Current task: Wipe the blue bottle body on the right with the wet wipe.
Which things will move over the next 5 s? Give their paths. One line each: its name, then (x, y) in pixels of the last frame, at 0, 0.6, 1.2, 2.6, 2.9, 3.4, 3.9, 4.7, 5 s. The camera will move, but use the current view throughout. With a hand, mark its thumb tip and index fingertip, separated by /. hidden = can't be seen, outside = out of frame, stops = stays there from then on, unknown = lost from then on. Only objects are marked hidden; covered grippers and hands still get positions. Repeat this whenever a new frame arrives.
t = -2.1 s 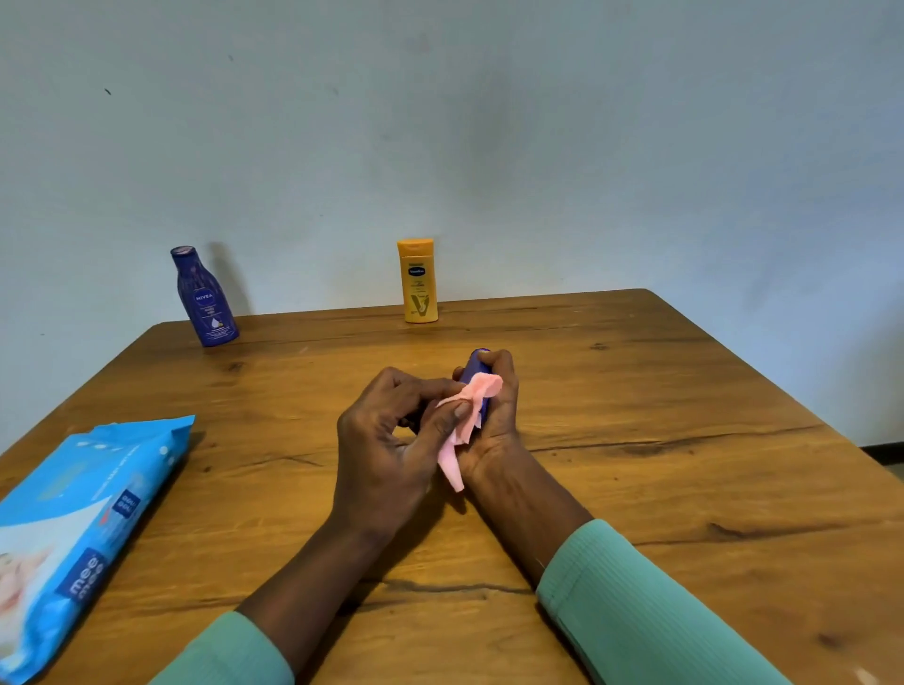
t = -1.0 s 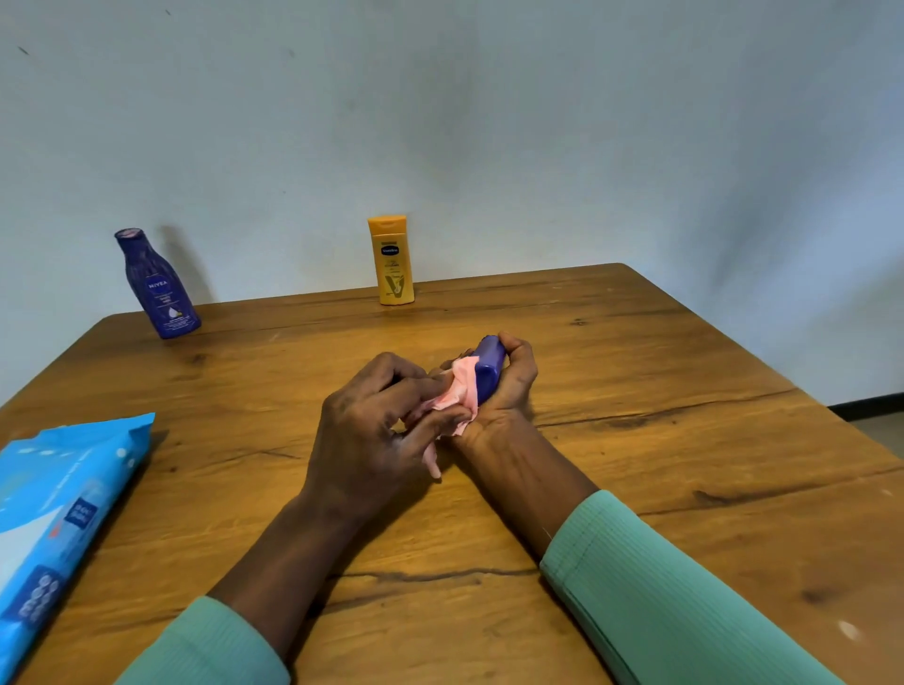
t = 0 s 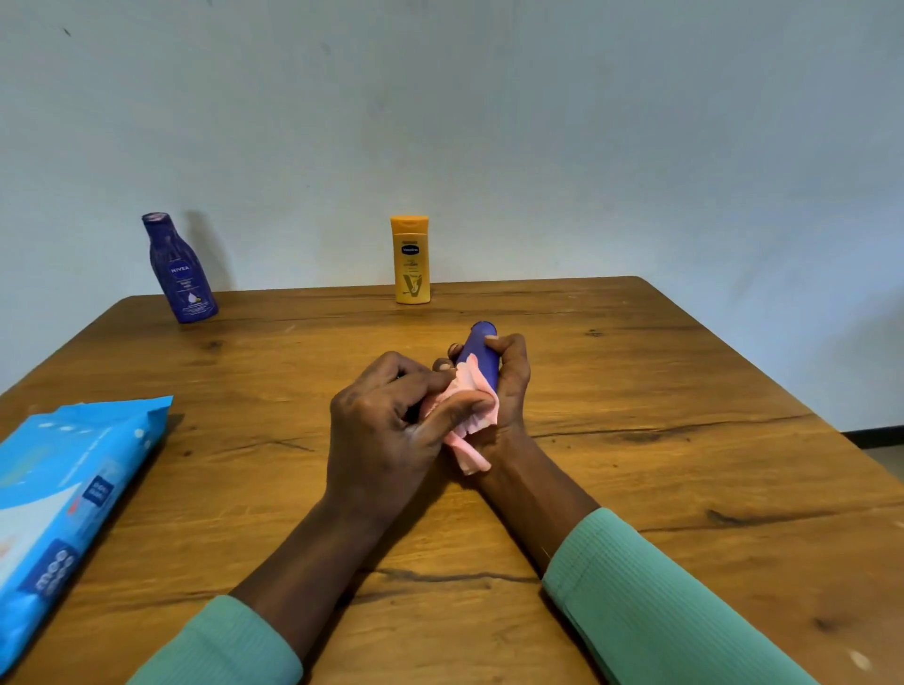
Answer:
plain dark blue bottle: (476, 366) (472, 360) (444, 356) (402, 405) (432, 362) (408, 379) (424, 369) (410, 378) (401, 390)
pink wet wipe: (468, 405) (443, 416) (415, 396) (373, 356) (434, 395) (380, 357) (395, 361) (368, 330) (378, 325)
left hand: (475, 398)/(453, 375) (440, 380)/(454, 405) (383, 345)/(428, 401) (370, 324)/(374, 388) (430, 371)/(413, 427) (379, 337)/(377, 402) (388, 332)/(367, 336) (377, 331)/(373, 314) (368, 321)/(359, 296)
right hand: (480, 332)/(451, 356) (481, 323)/(452, 334) (434, 319)/(435, 338) (400, 346)/(383, 331) (450, 331)/(429, 306) (418, 341)/(388, 340) (439, 326)/(395, 339) (426, 332)/(385, 350) (405, 335)/(370, 352)

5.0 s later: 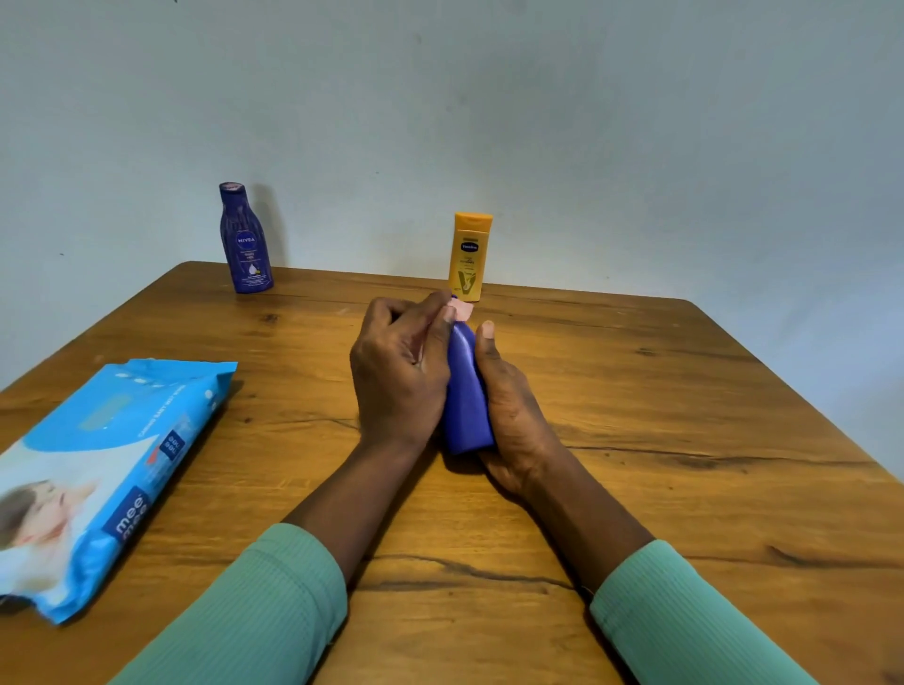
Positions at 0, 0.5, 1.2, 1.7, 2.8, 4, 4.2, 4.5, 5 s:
plain dark blue bottle: (465, 384) (475, 389) (473, 391) (506, 378) (532, 368) (568, 380) (567, 377) (567, 372) (520, 392)
pink wet wipe: (452, 316) (452, 351) (450, 341) (511, 378) (497, 429) (541, 381) (573, 372) (564, 410) (487, 367)
left hand: (444, 312)/(436, 286) (462, 326)/(461, 308) (456, 313)/(446, 315) (518, 380)/(525, 349) (494, 390)/(507, 376) (539, 390)/(553, 354) (557, 390)/(572, 354) (558, 425)/(569, 391) (480, 341)/(475, 315)
right hand: (478, 330)/(436, 343) (476, 335)/(458, 321) (482, 346)/(451, 355) (510, 327)/(468, 353) (563, 327)/(533, 342) (537, 335)/(514, 364) (541, 339)/(526, 364) (550, 325)/(522, 364) (503, 354)/(478, 318)

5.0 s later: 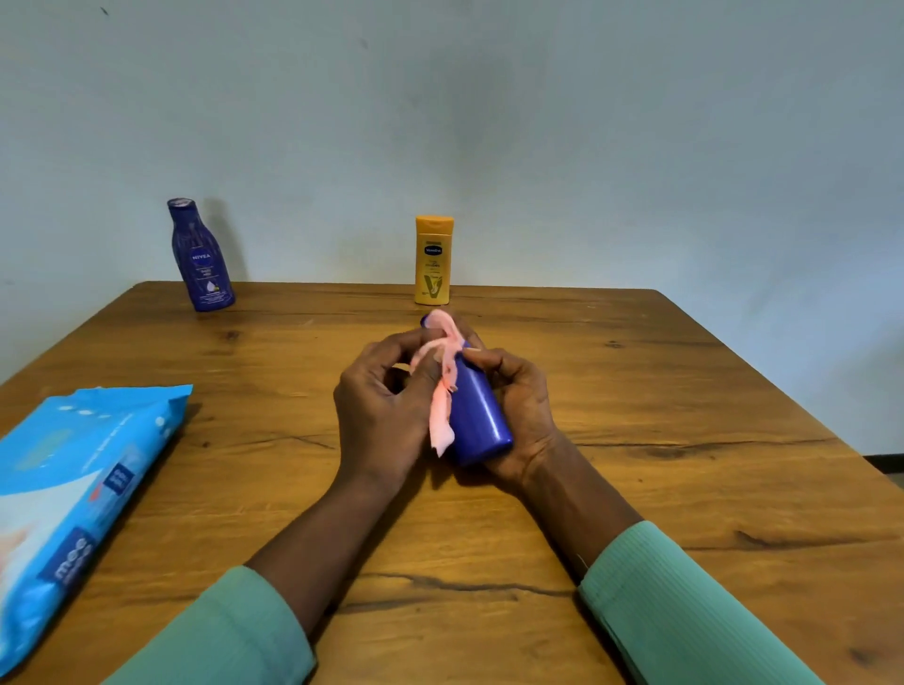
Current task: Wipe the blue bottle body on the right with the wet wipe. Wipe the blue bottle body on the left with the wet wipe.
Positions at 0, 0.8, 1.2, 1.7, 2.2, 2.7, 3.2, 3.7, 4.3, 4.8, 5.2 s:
plain dark blue bottle: (470, 398) (446, 400) (439, 410) (551, 339) (603, 253) (590, 261) (564, 250) stops
blue Nivea labeled bottle: (201, 258) (201, 258) (201, 258) (201, 258) (201, 258) (201, 258) (201, 258) (201, 258) (198, 262) (280, 271) (382, 315)
pink wet wipe: (442, 374) (434, 375) (424, 384) (474, 395) (527, 375) (526, 373) (478, 339) (323, 377) (294, 366) (210, 321) (359, 354)
left hand: (433, 348)/(428, 322) (428, 374)/(427, 355) (417, 358)/(425, 354) (471, 370)/(464, 355) (525, 355)/(518, 346) (524, 351)/(518, 343) (465, 325)/(458, 308) (312, 362)/(295, 348) (280, 343)/(266, 334) (211, 330)/(190, 290) (346, 340)/(341, 314)
right hand: (457, 360)/(433, 324) (464, 337)/(426, 360) (444, 338)/(424, 351) (575, 306)/(571, 312) (603, 227)/(632, 224) (583, 253)/(609, 244) (571, 324)/(581, 306) (381, 338)/(381, 321) (195, 290)/(218, 250) (287, 283)/(312, 273) (387, 312)/(414, 299)

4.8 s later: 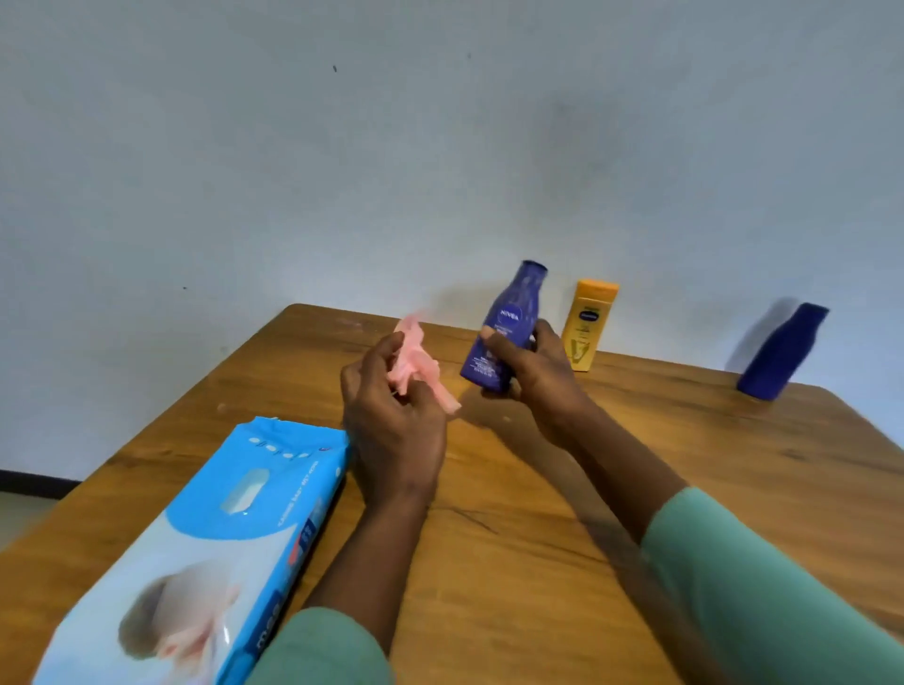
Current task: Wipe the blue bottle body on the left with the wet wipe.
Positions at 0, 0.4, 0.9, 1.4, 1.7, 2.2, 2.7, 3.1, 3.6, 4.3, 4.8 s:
blue Nivea labeled bottle: (506, 328) (680, 426) (671, 423) (686, 433) (708, 425) (683, 441) (642, 447) (652, 436) (662, 448) (639, 456) (626, 464)
pink wet wipe: (417, 366) (572, 434) (576, 443) (626, 486) (629, 492) (628, 503) (578, 463) (629, 462) (617, 449) (590, 431) (561, 426)
left hand: (416, 375)/(404, 331) (564, 416)/(555, 382) (569, 407)/(567, 388) (631, 497)/(642, 474) (638, 474)/(643, 447) (641, 468)/(639, 445) (575, 423)/(563, 408) (633, 445)/(643, 411) (623, 447)/(629, 414) (602, 420)/(592, 386) (572, 404)/(560, 375)
right hand: (490, 334)/(507, 323) (625, 396)/(637, 377) (606, 403)/(620, 380) (616, 409)/(630, 392) (612, 403)/(647, 372) (692, 404)/(598, 403) (646, 401)/(586, 402) (682, 398)/(576, 401) (660, 396)/(581, 408) (631, 397)/(566, 410) (624, 401)/(556, 419)

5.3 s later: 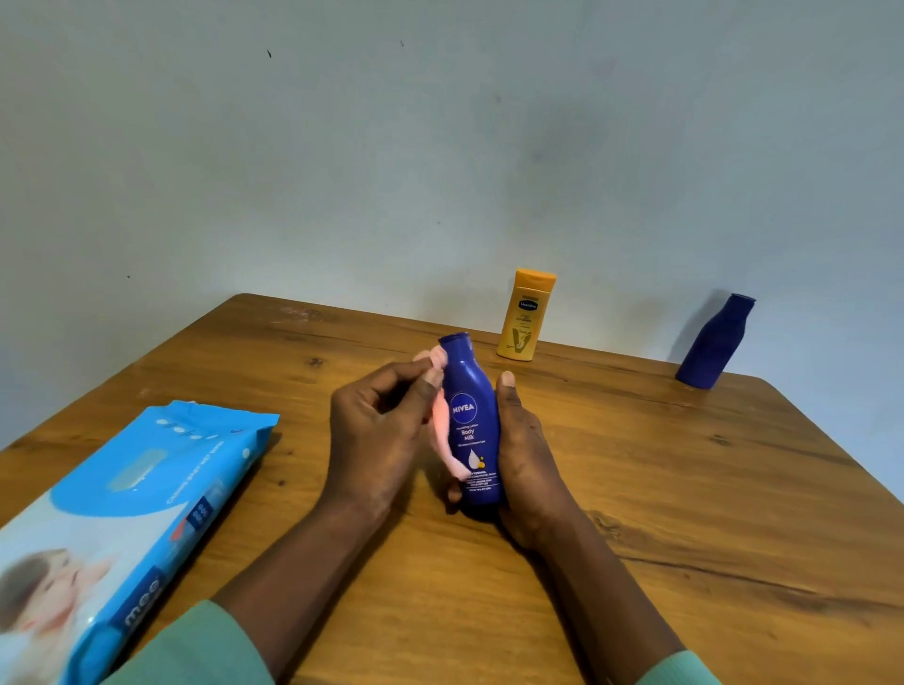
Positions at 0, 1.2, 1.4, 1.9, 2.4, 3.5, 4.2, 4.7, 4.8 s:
blue Nivea labeled bottle: (470, 421) (453, 399) (470, 393) (445, 410) (449, 428) (469, 434) (449, 426) (460, 426) (453, 416)
pink wet wipe: (439, 403) (422, 407) (453, 387) (409, 388) (428, 401) (453, 393) (480, 435) (443, 409) (483, 430)
left hand: (432, 375)/(432, 357) (416, 378)/(413, 346) (456, 414)/(465, 377) (403, 376)/(409, 338) (433, 394)/(439, 367) (453, 406)/(465, 374) (477, 448)/(497, 419) (441, 433)/(464, 391) (457, 453)/(494, 412)
right hand: (498, 376)/(445, 410) (457, 398)/(458, 350) (486, 394)/(480, 349) (416, 438)/(458, 362) (433, 452)/(447, 373) (449, 459)/(476, 401) (447, 453)/(492, 379) (443, 462)/(487, 382) (440, 458)/(475, 394)

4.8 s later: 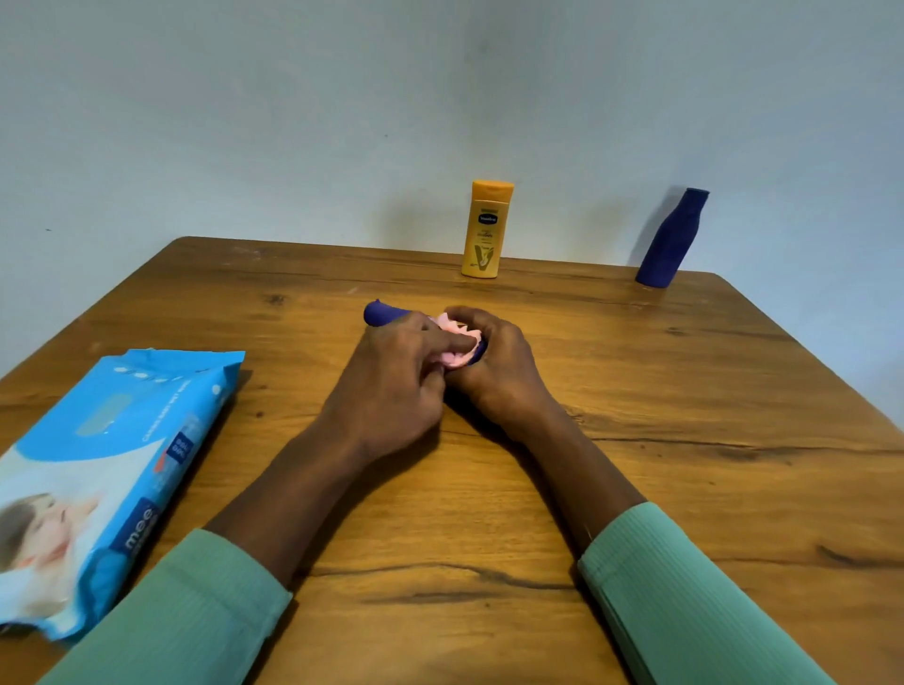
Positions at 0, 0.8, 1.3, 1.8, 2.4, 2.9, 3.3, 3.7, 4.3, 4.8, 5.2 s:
blue Nivea labeled bottle: (428, 333) (426, 326) (417, 336) (415, 315) (416, 326) (426, 316) (427, 328) (423, 326) (428, 318) stops
pink wet wipe: (458, 342) (437, 336) (410, 334) (447, 328) (427, 333) (432, 332) (418, 336) (409, 324) (403, 320) (383, 307) (383, 283)
left hand: (435, 366)/(467, 323) (434, 327)/(447, 294) (414, 313)/(417, 288) (440, 353)/(455, 315) (425, 325)/(421, 284) (429, 330)/(425, 289) (424, 326)/(413, 287) (406, 302)/(385, 273) (391, 302)/(375, 268) (371, 289)/(355, 253) (376, 283)/(363, 254)
right hand: (420, 373)/(448, 311) (451, 355)/(450, 296) (424, 371)/(428, 306) (468, 318)/(440, 309) (447, 334)/(438, 301) (465, 325)/(456, 303) (457, 329)/(451, 306) (451, 324)/(446, 302) (446, 334)/(447, 302) (450, 331)/(450, 304) (435, 321)/(434, 310)

